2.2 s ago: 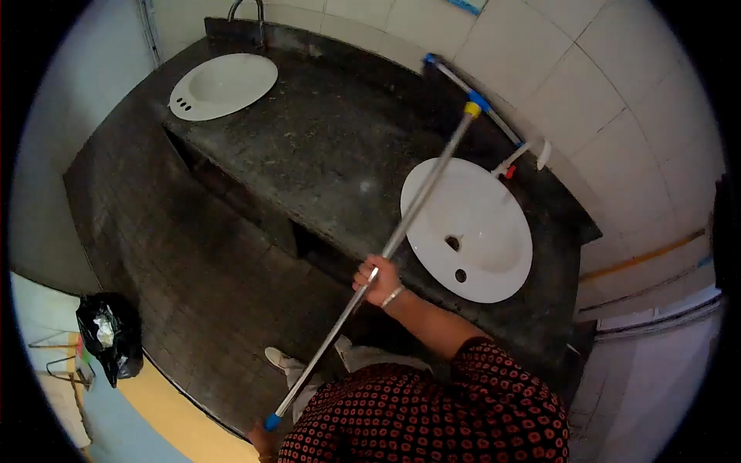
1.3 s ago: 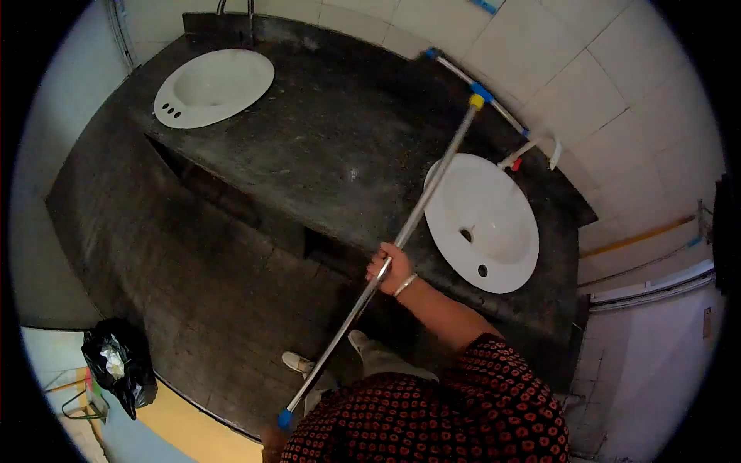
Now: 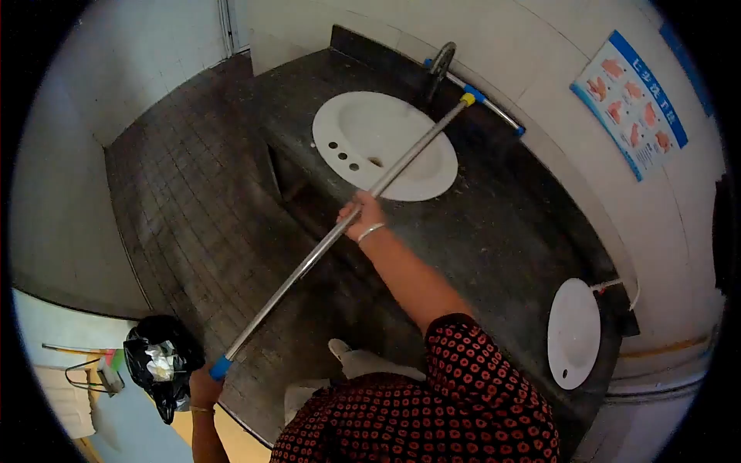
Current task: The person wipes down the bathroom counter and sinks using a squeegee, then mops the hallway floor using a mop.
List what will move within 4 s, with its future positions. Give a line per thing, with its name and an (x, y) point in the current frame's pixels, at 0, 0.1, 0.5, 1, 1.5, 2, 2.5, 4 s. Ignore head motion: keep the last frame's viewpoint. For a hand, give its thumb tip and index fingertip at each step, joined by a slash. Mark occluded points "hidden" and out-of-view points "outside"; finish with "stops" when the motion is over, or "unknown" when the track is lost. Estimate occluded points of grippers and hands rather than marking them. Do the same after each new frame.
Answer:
gray string mop with metal handle and blue grip: (387, 179) (377, 173) (425, 225) (430, 283) (351, 319) (282, 269) (223, 217) (337, 163)
left hand: (222, 378)/(216, 373) (224, 376)/(218, 372) (232, 356)/(230, 349) (209, 353)/(209, 346) (125, 412)/(123, 414) unknown
right hand: (358, 190)/(357, 200) (349, 188)/(349, 196) (403, 231)/(405, 241) (413, 280)/(411, 290) (264, 347)/(262, 354) unknown

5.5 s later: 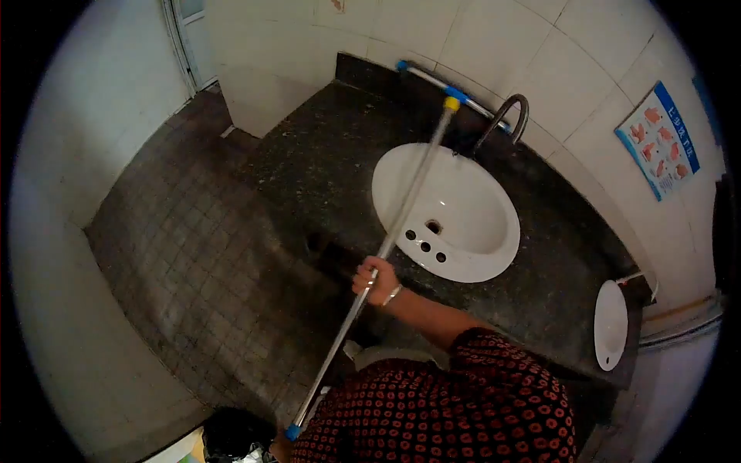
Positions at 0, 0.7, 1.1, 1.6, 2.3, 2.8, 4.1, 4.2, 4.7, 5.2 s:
gray string mop with metal handle and blue grip: (394, 233) (334, 246) (390, 251) (390, 230) (438, 212) (403, 256) (438, 286) (432, 279) (412, 252) (427, 256)
left hand: (296, 439)/(289, 437) (291, 447)/(284, 444) (287, 451)/(279, 448) (287, 452)/(278, 448) (264, 411)/(258, 399) (258, 450)/(247, 442) (260, 434)/(250, 429) (249, 430)/(241, 425) (250, 434)/(237, 428) (261, 433)/(250, 430)
right hand: (369, 258)/(374, 271) (302, 302)/(310, 312) (361, 281)/(367, 294) (366, 254)/(373, 269) (419, 217)/(421, 230) (378, 274)/(383, 287) (412, 300)/(416, 312) (403, 296)/(406, 308) (371, 285)/(375, 298) (386, 290)/(388, 303)

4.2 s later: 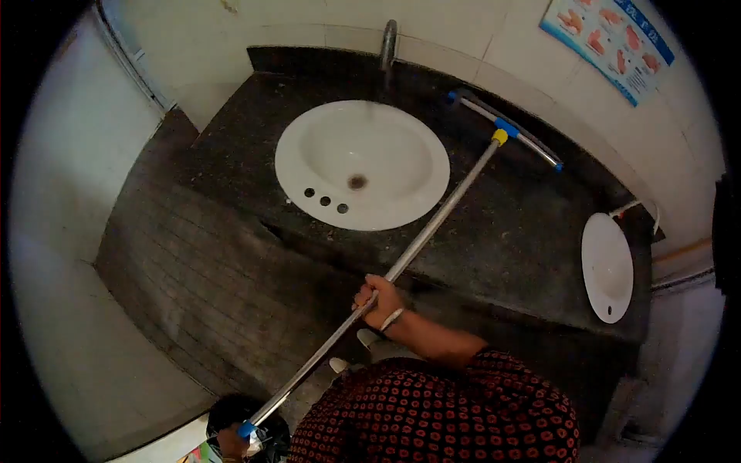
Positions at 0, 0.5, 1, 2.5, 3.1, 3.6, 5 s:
gray string mop with metal handle and blue grip: (408, 256) (382, 232) (400, 233) hidden (432, 266) (426, 300) (468, 252)
right hand: (370, 279)/(375, 291) (335, 272)/(340, 285) (353, 276)/(358, 288) unknown

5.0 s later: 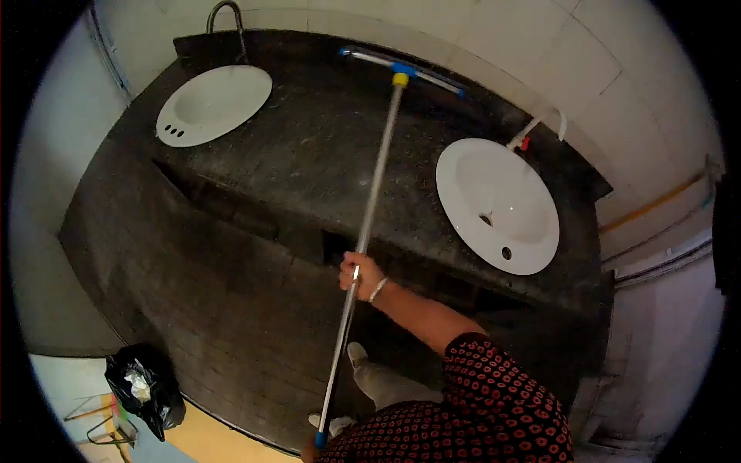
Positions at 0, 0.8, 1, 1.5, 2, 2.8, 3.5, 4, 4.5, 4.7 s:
gray string mop with metal handle and blue grip: (369, 214) (413, 217) (414, 194) (492, 212) (515, 294) (470, 269) (489, 273) (488, 274) (497, 273) (511, 282)
left hand: (330, 439)/(321, 436) (316, 427)/(307, 424) (314, 422)/(304, 418) (308, 405)/(298, 396) (303, 419)/(295, 408) (312, 448)/(304, 442) (330, 454)/(320, 447) (311, 447)/(307, 442) (326, 452)/(318, 448) (327, 442)/(316, 436)
right hand: (348, 255)/(356, 266) (384, 249)/(389, 261) (382, 239)/(387, 253) (455, 244)/(458, 262) (484, 300)/(485, 313) (445, 294)/(450, 306) (467, 295)/(470, 307) (463, 288)/(469, 301) (476, 292)/(480, 305) (486, 291)/(490, 303)

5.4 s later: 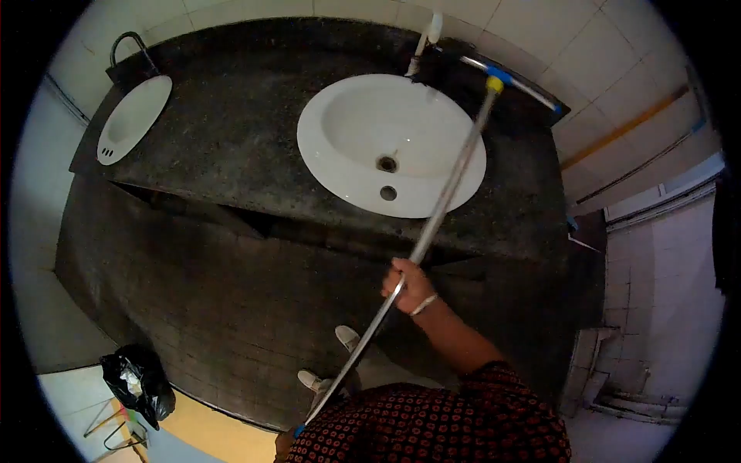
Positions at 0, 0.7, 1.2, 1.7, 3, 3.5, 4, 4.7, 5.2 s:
gray string mop with metal handle and blue grip: (433, 226) (425, 227) (449, 276) (395, 370) outside outside (349, 458) (315, 457) (317, 456)
left hand: (299, 437)/(294, 433) (283, 434)/(279, 431) (286, 434)/(282, 430) outside outside outside outside outside outside
right hand: (397, 258)/(406, 274) (391, 255)/(401, 267) (427, 277)/(432, 290) (389, 333)/(396, 344) (294, 419)/(299, 422) (376, 446)/(383, 448) (382, 440)/(385, 441) (344, 452)/(348, 452) (344, 448)/(348, 447)

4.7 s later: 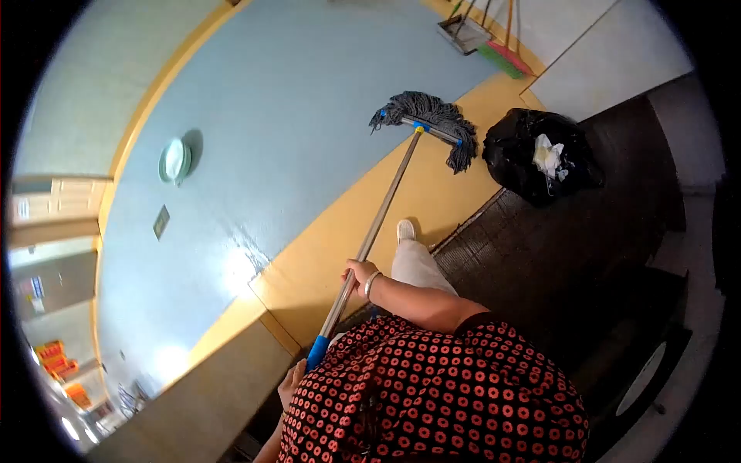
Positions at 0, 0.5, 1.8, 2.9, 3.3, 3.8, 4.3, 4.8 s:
gray string mop with metal handle and blue grip: (370, 237) (374, 242) (385, 248) (386, 234) (405, 229) (396, 238) (439, 217) (519, 211)
left hand: (308, 375)/(304, 362) (311, 374)/(306, 356) (304, 365)/(296, 347) (294, 353)/(286, 338) (278, 368)/(271, 362) (229, 372)/(222, 363) (242, 312)/(241, 306) (415, 285)/(406, 263)
right hand: (348, 262)/(349, 270) (351, 264)/(351, 269) (352, 274)/(353, 276) (378, 233)/(377, 236) (377, 235)/(377, 239) (358, 251)/(356, 254) (400, 219)/(399, 222) (484, 207)/(483, 212)

